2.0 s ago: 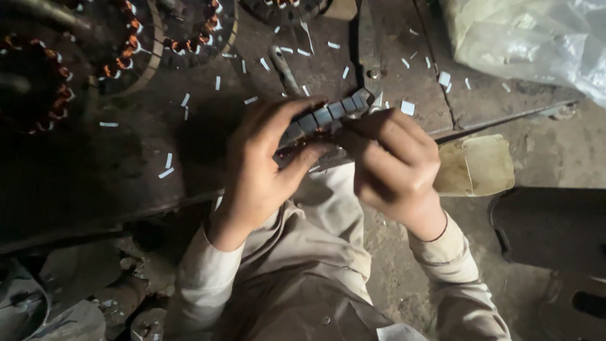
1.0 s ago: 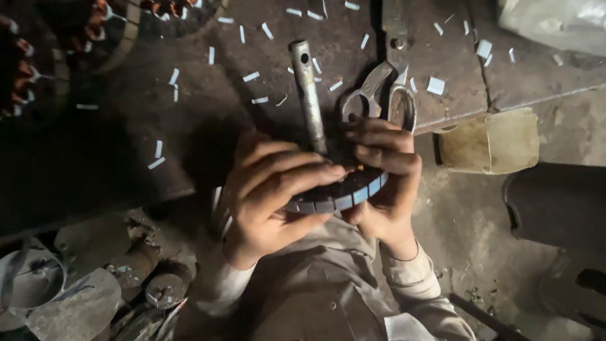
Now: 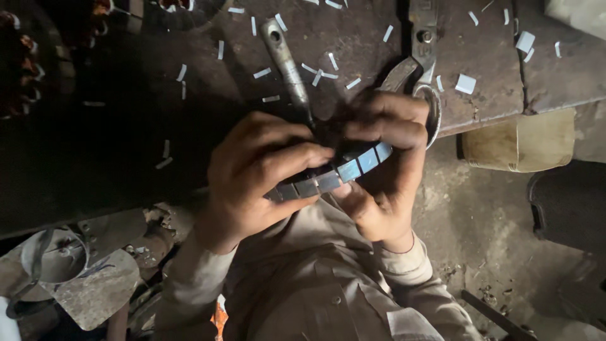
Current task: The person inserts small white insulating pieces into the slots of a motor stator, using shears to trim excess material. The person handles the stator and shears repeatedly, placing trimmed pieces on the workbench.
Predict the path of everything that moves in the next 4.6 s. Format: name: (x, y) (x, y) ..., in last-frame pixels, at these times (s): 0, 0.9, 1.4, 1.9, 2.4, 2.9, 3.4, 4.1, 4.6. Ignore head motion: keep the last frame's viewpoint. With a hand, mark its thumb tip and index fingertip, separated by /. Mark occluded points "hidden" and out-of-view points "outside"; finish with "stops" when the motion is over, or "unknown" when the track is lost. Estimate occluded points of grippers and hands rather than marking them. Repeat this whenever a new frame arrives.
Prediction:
motor stator with copper windings and shaft: (329, 166) (316, 119) (316, 118) (315, 113) (304, 124) (285, 117) (298, 127) stops
small white insulating piece: (465, 83) (465, 83) (465, 83) (465, 82) (464, 81) (428, 110) (378, 149) (367, 144) (363, 145)
left hand: (329, 187)/(313, 151) (327, 148)/(289, 106) (331, 149)/(294, 100) (329, 143)/(295, 97) (316, 145)/(281, 104) (302, 140)/(262, 98) (313, 156)/(275, 111) (313, 158)/(278, 120) (312, 161)/(281, 122)
right hand: (331, 181)/(361, 132) (402, 119)/(415, 101) (460, 83)/(456, 68) (463, 85)/(447, 76) (462, 134)/(463, 98) (492, 135)/(478, 116) (379, 128)/(390, 130) (358, 138)/(383, 134) (348, 107)/(381, 140)

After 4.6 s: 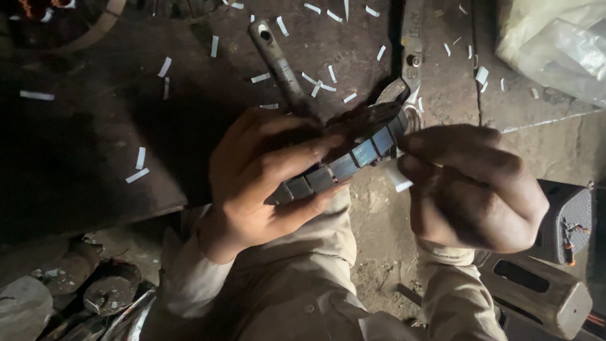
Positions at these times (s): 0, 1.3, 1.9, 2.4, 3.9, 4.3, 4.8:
motor stator with copper windings and shaft: (336, 154) (341, 159) (341, 162) (343, 170) (318, 112) (341, 167) (341, 167)
large metal shears: (413, 62) (413, 62) (413, 62) (413, 62) (413, 62) (413, 62) (427, 61)
small white insulating piece: (399, 177) hidden hidden hidden (386, 176) (347, 187) (341, 205)
left hand: (342, 188)/(323, 148) (344, 197)/(330, 154) (339, 205)/(332, 160) (350, 209)/(341, 165) (317, 117)/(292, 77) (352, 221)/(349, 197) (337, 218)/(337, 201)
right hand: (405, 145)/(432, 180) (394, 183)/(401, 175) (383, 200)/(390, 178) (416, 181)/(405, 182) (398, 190)/(419, 184) (363, 201)/(377, 191) (406, 159)/(457, 141)

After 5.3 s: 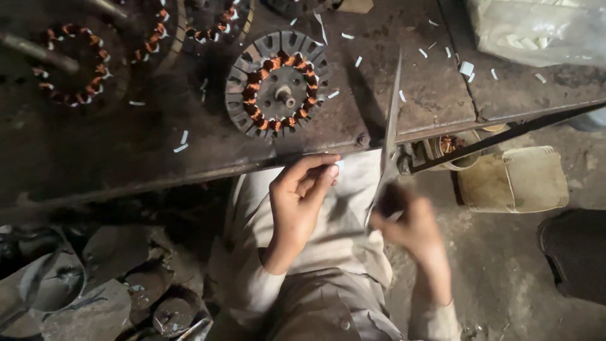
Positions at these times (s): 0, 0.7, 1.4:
large metal shears: (389, 152) (337, 219) (338, 226)
right hand: (372, 218)/(382, 195) (327, 256)/(336, 249) (324, 248)/(324, 232)

